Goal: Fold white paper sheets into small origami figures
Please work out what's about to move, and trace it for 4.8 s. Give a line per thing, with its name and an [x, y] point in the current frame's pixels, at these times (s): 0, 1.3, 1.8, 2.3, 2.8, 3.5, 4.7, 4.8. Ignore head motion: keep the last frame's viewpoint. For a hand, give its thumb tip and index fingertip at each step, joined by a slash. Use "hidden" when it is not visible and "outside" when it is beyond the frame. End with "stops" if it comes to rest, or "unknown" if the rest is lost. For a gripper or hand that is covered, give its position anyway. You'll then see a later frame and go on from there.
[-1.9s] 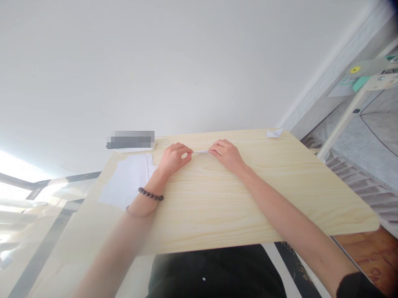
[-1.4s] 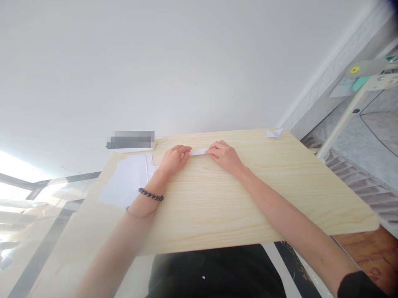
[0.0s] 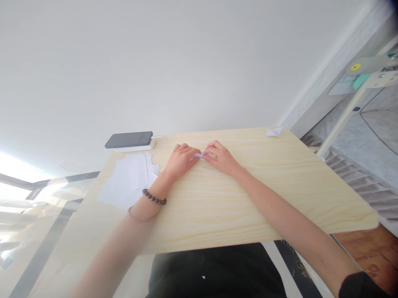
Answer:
white paper being folded: [199, 156] [197, 153] [196, 154] [197, 154] [198, 152] [199, 151] [192, 157] [191, 158]

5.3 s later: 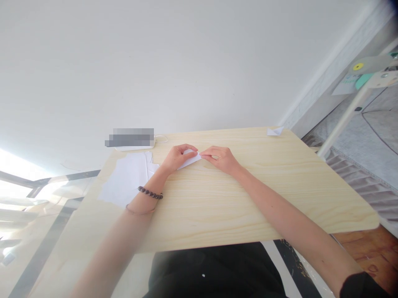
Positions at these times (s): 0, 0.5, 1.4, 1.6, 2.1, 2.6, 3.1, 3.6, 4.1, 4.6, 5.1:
white paper being folded: [190, 160] [188, 164] [191, 166] stops
left hand: [197, 153]/[197, 152] [198, 155]/[197, 155] [201, 157]/[199, 160] [200, 158]/[200, 161] [200, 158]/[200, 161] stops
right hand: [205, 157]/[199, 157] [204, 159]/[200, 159] [206, 160]/[205, 164] [205, 161]/[205, 164] [206, 160]/[206, 165] stops

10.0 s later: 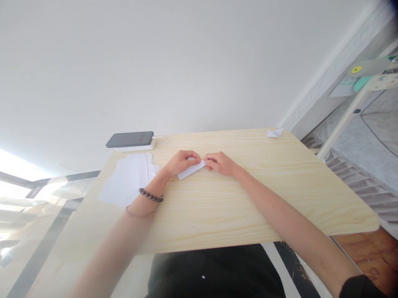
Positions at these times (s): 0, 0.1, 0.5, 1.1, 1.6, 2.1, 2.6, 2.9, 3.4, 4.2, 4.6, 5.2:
white paper being folded: [191, 168] [192, 166] [200, 149] [199, 151] [199, 148] [205, 157] [202, 159] [200, 159] [198, 151] stops
left hand: [200, 161]/[200, 162] [200, 159]/[200, 158] [197, 156]/[195, 146] [193, 148]/[191, 148] [187, 142]/[193, 150] [195, 152]/[199, 152] [197, 153]/[198, 150] [197, 157]/[195, 143] [195, 152]/[190, 150] [196, 152]/[195, 153] [196, 152]/[196, 149] [194, 150]/[196, 149]
right hand: [207, 162]/[206, 169] [206, 160]/[207, 165] [213, 148]/[211, 151] [208, 154]/[209, 154] [210, 152]/[208, 151] [209, 154]/[209, 152] [206, 160]/[204, 146] [204, 162]/[204, 150] [207, 156]/[206, 149] [210, 151]/[212, 144] [210, 151]/[210, 148] [209, 151]/[209, 149]

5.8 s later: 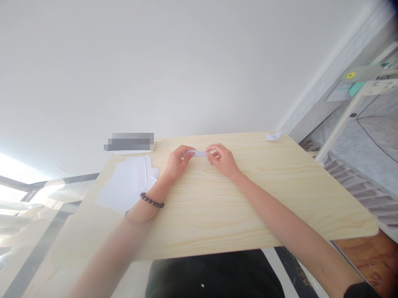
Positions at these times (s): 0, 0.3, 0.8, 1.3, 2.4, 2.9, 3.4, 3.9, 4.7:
white paper being folded: [198, 153] [198, 153] [197, 154] [198, 152] [197, 156] [196, 157] [195, 157] [195, 159] [192, 167]
left hand: [194, 153]/[196, 152] [194, 154]/[196, 152] [194, 154]/[195, 152] [195, 153]/[194, 152] [199, 159]/[200, 156] [198, 157]/[198, 157] [198, 157]/[198, 154] [198, 156]/[199, 157] [197, 158]/[197, 161]
right hand: [209, 155]/[207, 152] [210, 154]/[208, 152] [207, 158]/[205, 154] [208, 155]/[207, 152] [206, 158]/[205, 158] [206, 158]/[206, 158] [207, 158]/[204, 157] [206, 159]/[203, 159] [207, 161]/[199, 160]

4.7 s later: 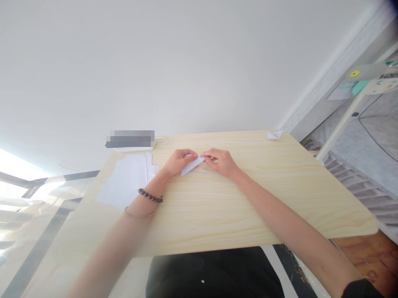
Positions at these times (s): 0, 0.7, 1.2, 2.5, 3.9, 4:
right hand: [207, 159]/[200, 158] [208, 159]/[202, 159] [208, 160]/[202, 161] [206, 160]/[210, 167] [208, 162]/[207, 170] [208, 162]/[208, 170]

